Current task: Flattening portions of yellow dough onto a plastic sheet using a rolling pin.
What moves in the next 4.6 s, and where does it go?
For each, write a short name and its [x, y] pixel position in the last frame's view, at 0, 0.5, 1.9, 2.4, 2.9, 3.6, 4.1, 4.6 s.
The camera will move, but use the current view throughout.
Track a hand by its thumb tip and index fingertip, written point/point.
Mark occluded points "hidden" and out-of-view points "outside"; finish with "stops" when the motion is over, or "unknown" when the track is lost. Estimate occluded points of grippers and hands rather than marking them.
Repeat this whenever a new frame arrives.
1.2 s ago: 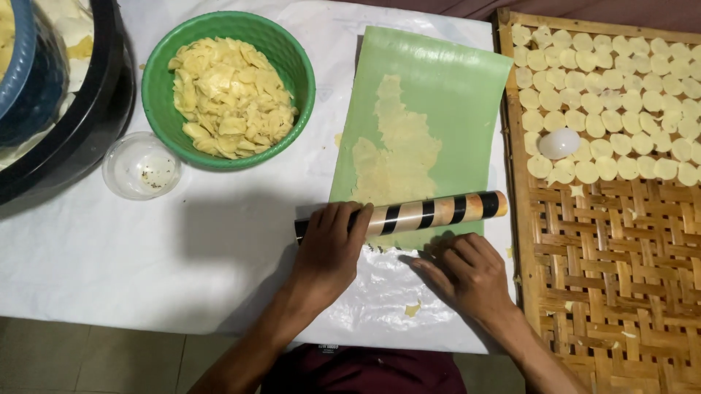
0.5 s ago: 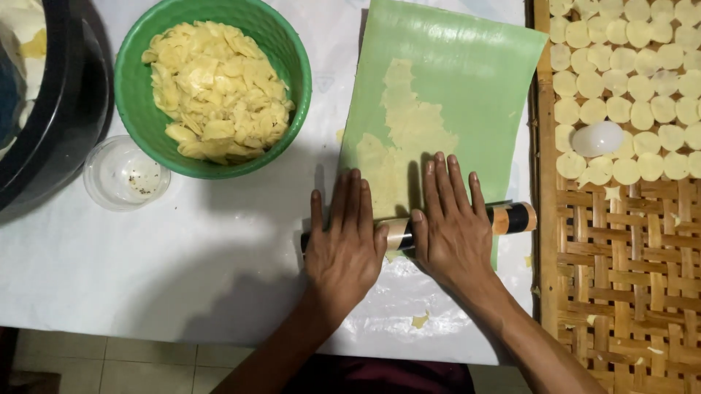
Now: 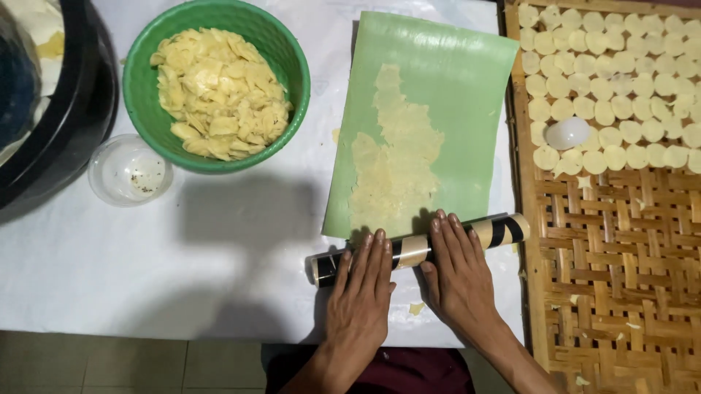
wooden rolling pin with black stripes: [417, 250] [427, 266] [325, 197] [319, 196] [322, 195] stops
light green plastic sheet: [421, 129] [421, 129] [430, 141] [434, 131] stops
left hand: [395, 281]/[389, 242] [375, 291]/[370, 274] [342, 273]/[325, 254] [342, 272]/[327, 251] [344, 270]/[333, 254] stops
right hand: [425, 262]/[433, 222] [485, 305]/[488, 298] [379, 255]/[396, 277] [424, 261]/[412, 250] [431, 263]/[422, 260] [393, 239]/[386, 233] [410, 235]/[392, 209] [385, 237]/[376, 225]

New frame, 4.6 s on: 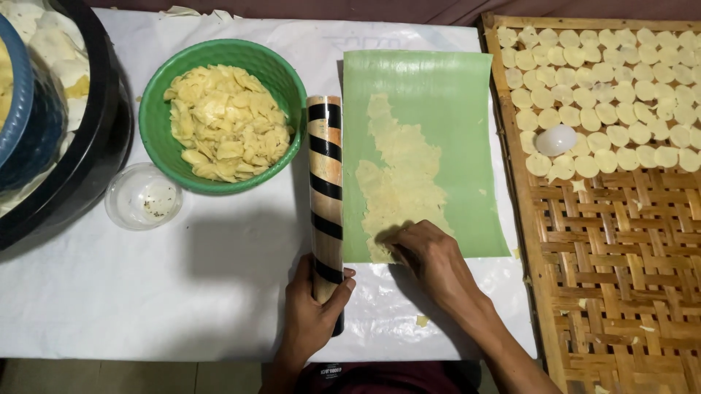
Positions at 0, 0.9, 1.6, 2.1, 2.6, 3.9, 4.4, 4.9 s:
wooden rolling pin with black stripes: [326, 213] [396, 241] [394, 241] [395, 246] [397, 288] [362, 300] [366, 299] [357, 295]
left hand: [349, 281]/[338, 269] [366, 268]/[362, 232] [380, 256]/[364, 211] [382, 266]/[365, 219] [364, 298]/[365, 287] [331, 311]/[330, 290] [331, 311]/[330, 286] [324, 307]/[325, 278]
right hand: [386, 251]/[376, 240] [432, 240]/[434, 234] [408, 246]/[415, 201] [411, 258]/[418, 216] [427, 303]/[418, 283] [393, 260]/[395, 266] [382, 268]/[375, 277] [361, 213]/[356, 204]

